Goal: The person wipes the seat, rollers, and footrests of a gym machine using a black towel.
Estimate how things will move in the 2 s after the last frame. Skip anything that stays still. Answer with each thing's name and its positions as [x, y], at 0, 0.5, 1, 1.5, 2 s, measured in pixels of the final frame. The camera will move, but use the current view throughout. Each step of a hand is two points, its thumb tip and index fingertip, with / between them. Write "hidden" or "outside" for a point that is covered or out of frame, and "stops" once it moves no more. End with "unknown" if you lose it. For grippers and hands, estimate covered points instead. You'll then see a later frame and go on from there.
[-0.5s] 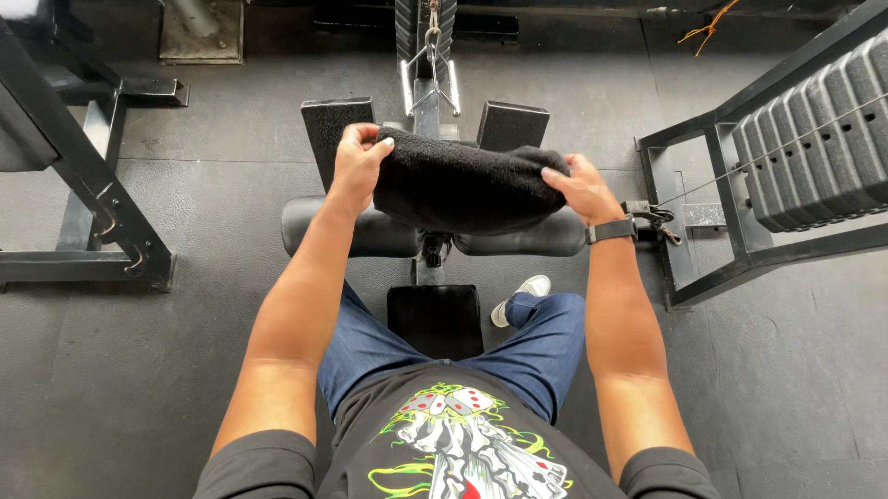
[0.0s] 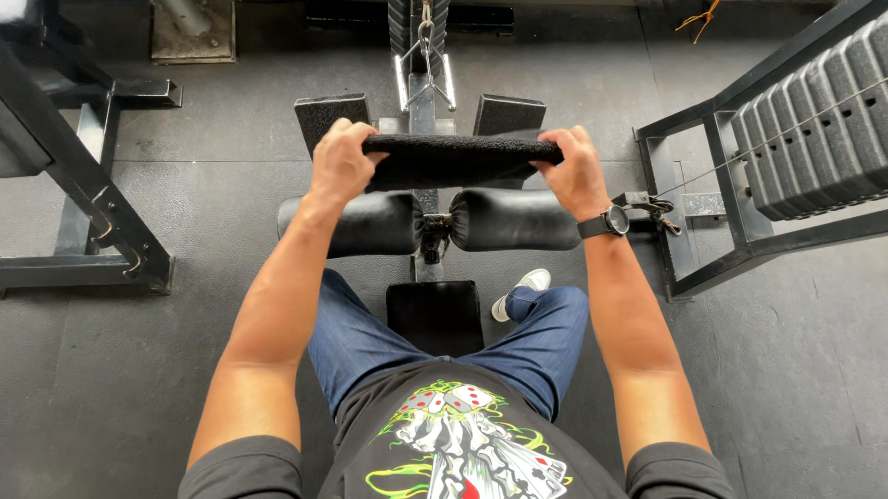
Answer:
black towel: [461, 157] [464, 192] [524, 194] [547, 197] [531, 179]
left hand: [397, 160]/[384, 129] [405, 144]/[401, 147] [464, 143]/[454, 135] [490, 166]/[476, 153] [543, 247]/[554, 229]
right hand: [527, 164]/[539, 135] [534, 150]/[534, 140] [618, 162]/[614, 170] [642, 180]/[634, 189] [569, 207]/[552, 202]

